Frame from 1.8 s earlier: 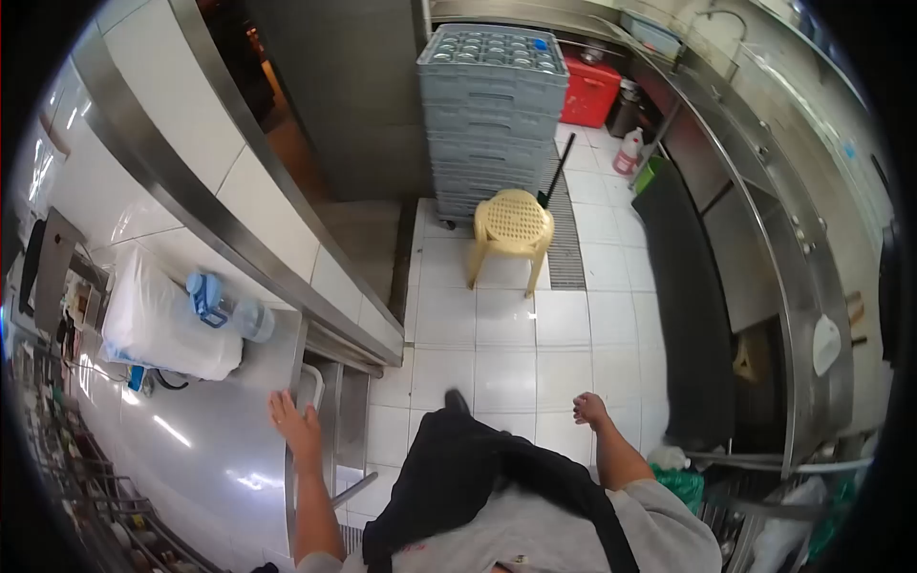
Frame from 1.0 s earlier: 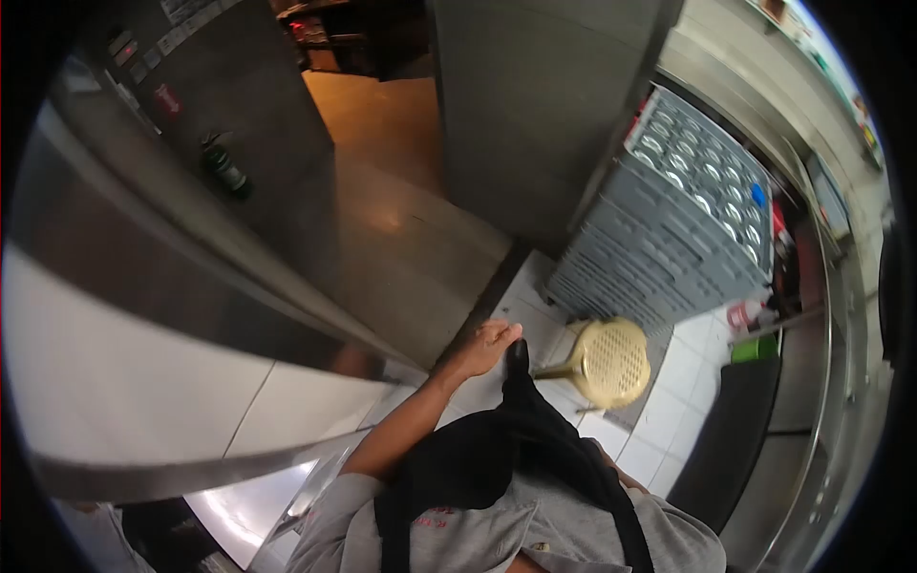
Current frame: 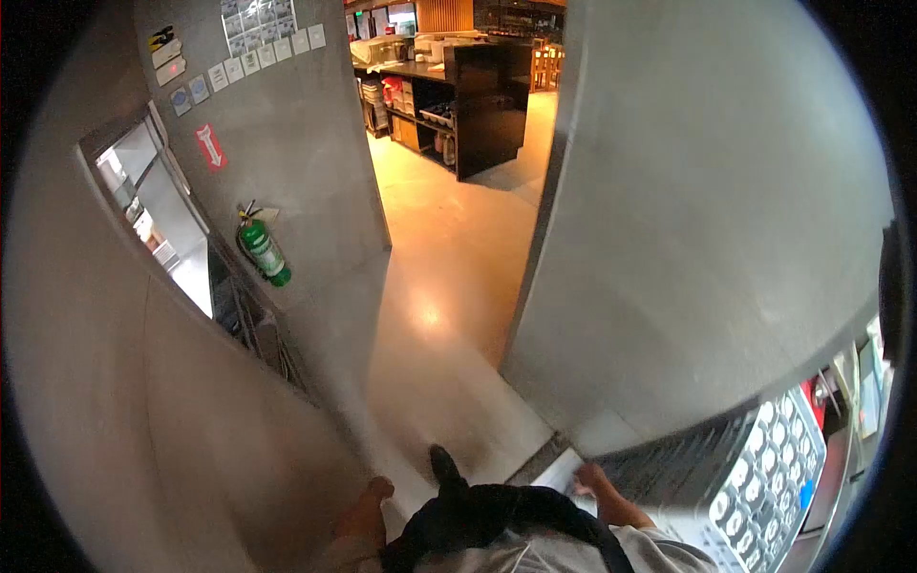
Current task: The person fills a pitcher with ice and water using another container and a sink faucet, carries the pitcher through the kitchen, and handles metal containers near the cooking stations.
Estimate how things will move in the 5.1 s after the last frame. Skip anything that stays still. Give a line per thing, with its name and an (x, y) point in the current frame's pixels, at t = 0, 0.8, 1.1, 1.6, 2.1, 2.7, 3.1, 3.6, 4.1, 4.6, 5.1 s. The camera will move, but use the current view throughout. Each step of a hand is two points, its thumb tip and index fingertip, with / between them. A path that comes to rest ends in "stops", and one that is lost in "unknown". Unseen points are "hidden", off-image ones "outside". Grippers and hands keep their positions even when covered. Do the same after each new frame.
left hand: (394, 481)/(395, 483) (354, 331)/(356, 338) (352, 308)/(352, 313) (378, 193)/(379, 195) (393, 172)/(393, 174) (375, 145)/(375, 147) (359, 141)/(360, 144) (347, 143)/(347, 145) (329, 118)/(329, 120) (311, 99)/(310, 101) (295, 83)/(295, 84)
right hand: (571, 485)/(573, 479) (474, 295)/(478, 300) (459, 253)/(462, 258) (470, 229)/(472, 232) (474, 161)/(474, 162) (449, 159)/(453, 162) (423, 132)/(425, 134) (389, 115)/(389, 115) (384, 126)/(384, 128) (347, 100)/(347, 101) (339, 103)/(339, 103)

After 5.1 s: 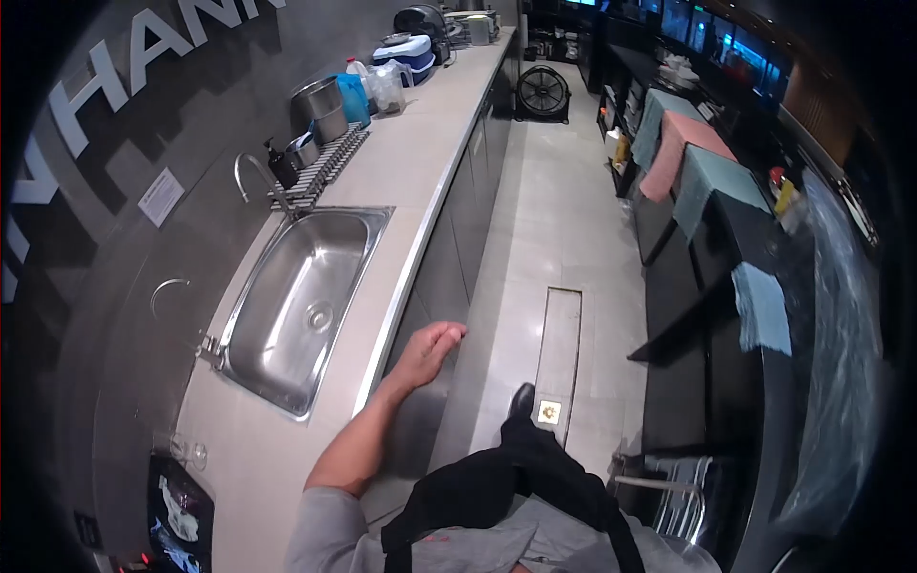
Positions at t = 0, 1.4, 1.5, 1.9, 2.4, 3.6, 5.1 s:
blue plastic pitcher: (352, 99) (357, 88) (357, 88) (370, 80) (426, 64) (474, 37) (474, 27)
round blue pitcher lid: (348, 80) (347, 75) (346, 76) (360, 73) (416, 63) (489, 51) (479, 59)
left hand: (456, 334)/(460, 335) (373, 90)/(355, 99) (371, 88)/(355, 97) (381, 82)/(376, 89) (436, 78)/(429, 84) (470, 43)/(465, 49) (468, 24)/(460, 24)
right hand: (594, 491)/(592, 494) (578, 263)/(579, 265) (574, 234)/(574, 236) (535, 140)/(535, 141) (449, 50)/(444, 44) (493, 47)/(491, 45) (481, 32)/(483, 32)

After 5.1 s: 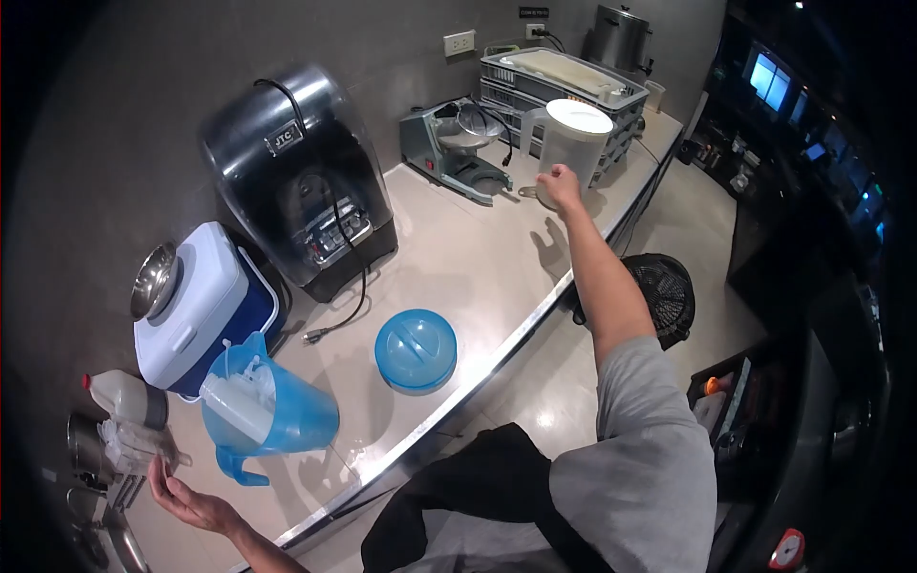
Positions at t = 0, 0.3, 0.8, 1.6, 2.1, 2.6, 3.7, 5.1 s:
blue plastic pitcher: (272, 411) (272, 411) (272, 411) (272, 411) (272, 411) (272, 411) (272, 411) (153, 458)
clear plastic pitcher: (570, 153) (564, 157) (555, 167) (499, 201) (476, 250) (459, 261) (461, 212) (267, 393)
round white pitcher lid: (579, 116) (571, 114) (562, 125) (497, 163) (473, 205) (451, 219) (247, 496) (252, 494)
left hand: (169, 484)/(153, 465) (180, 526)/(165, 508) (186, 488)/(169, 471) (468, 228)/(459, 191) (475, 208)/(462, 193) (451, 219)/(431, 204) (237, 494)/(231, 499) (169, 432)/(138, 407)
right hand: (539, 176)/(552, 173) (583, 134)/(598, 131) (566, 134)/(584, 126) (540, 183)/(548, 182) (507, 239)/(523, 215) (482, 253)/(502, 227) (515, 226)/(523, 196) (248, 422)/(235, 379)

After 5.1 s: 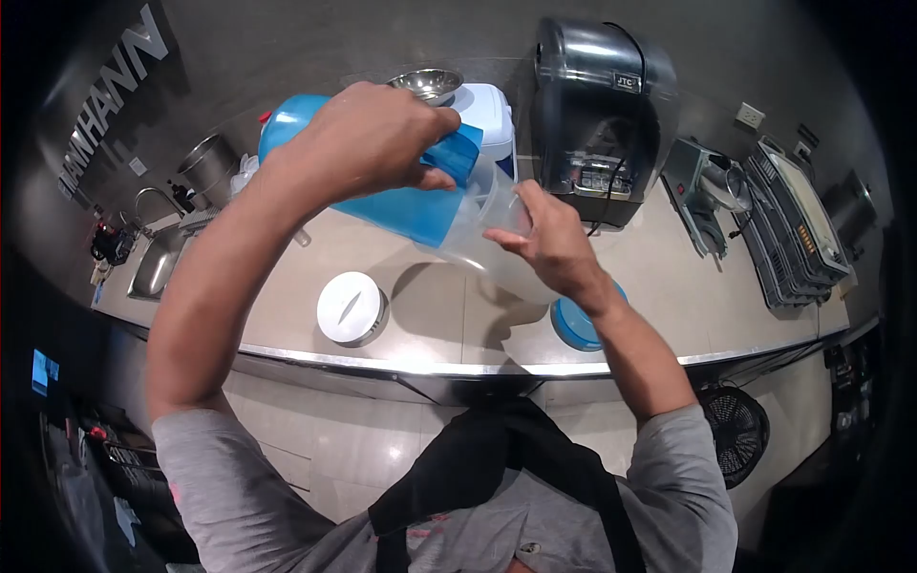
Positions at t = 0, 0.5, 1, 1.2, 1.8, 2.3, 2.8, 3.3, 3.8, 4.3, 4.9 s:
blue plastic pitcher: (384, 183) (385, 140) (412, 125) (395, 133) (226, 239) (227, 383) (202, 443) (205, 499) (162, 474) (98, 385) (89, 275)
clear plastic pitcher: (490, 236) (477, 250) (482, 229) (484, 231) (466, 233) stops
translucent squeeze bottle with caps: hidden hidden (488, 201) (489, 204) (462, 196) (462, 196) hidden hidden hidden hidden hidden
left hand: (433, 178)/(424, 135) (450, 184)/(455, 148) (401, 146)/(396, 102) (342, 159)/(321, 132) (175, 301)/(166, 288) (212, 444)/(203, 439) (217, 491)/(196, 482) (208, 508)/(212, 513) (159, 477)/(162, 486) (100, 404)/(100, 407) (89, 286)/(87, 283)
right hand: (495, 237)/(518, 198) (487, 243)/(511, 211) (511, 251)/(538, 227) (513, 247)/(540, 225) (532, 260)/(560, 233) (567, 323)/(580, 291) (362, 369)/(361, 359) (241, 415)/(244, 414) (154, 328)/(158, 328) (150, 269)/(152, 270) (183, 226)/(191, 226)

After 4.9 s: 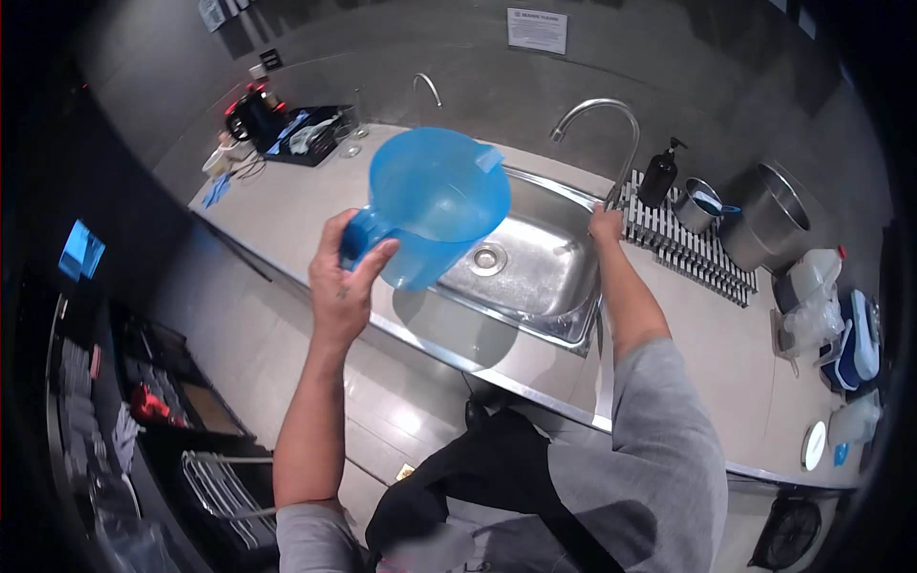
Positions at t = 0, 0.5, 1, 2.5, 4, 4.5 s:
blue plastic pitcher: (434, 205) (493, 201) (525, 213) (380, 166) (147, 315) (130, 286)
left hand: (394, 244)/(368, 219) (477, 196)/(467, 184) (517, 186)/(510, 177) (421, 209)/(419, 208) (144, 323)/(142, 330) (128, 293)/(125, 297)
right hand: (601, 206)/(614, 215) (599, 210)/(614, 213) (602, 211)/(616, 211) (612, 213)/(600, 213) (176, 262)/(179, 262) (233, 272)/(237, 273)

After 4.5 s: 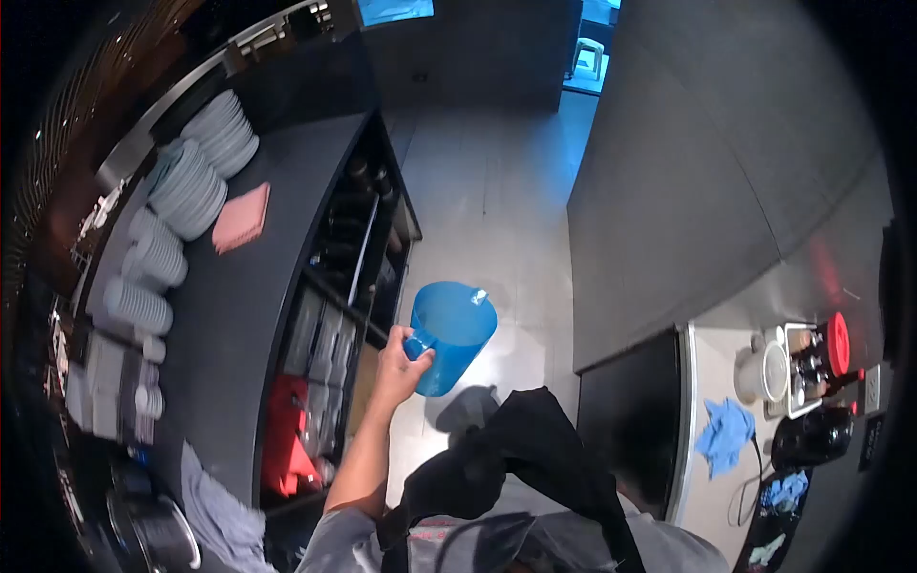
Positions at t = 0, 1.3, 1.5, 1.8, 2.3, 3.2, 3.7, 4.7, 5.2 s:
blue plastic pitcher: (450, 335) (525, 52) (533, 45) (544, 39) (591, 30) (615, 27) (615, 17) (651, 25) (673, 35)
left hand: (430, 353)/(413, 339) (516, 49)/(509, 49) (525, 42)/(519, 40) (538, 38)/(534, 35) (586, 26)/(582, 28) (610, 21)/(607, 23) (602, 9)/(604, 11) (649, 23)/(648, 23) (669, 34)/(671, 34)
right hand: (593, 476)/(594, 482) (565, 201)/(566, 203) (571, 150)/(572, 155) (578, 85)/(579, 89) (607, 123)/(605, 123) (635, 71)/(634, 71) (641, 68)/(640, 69) (643, 61)/(642, 60) (665, 58)/(664, 59)

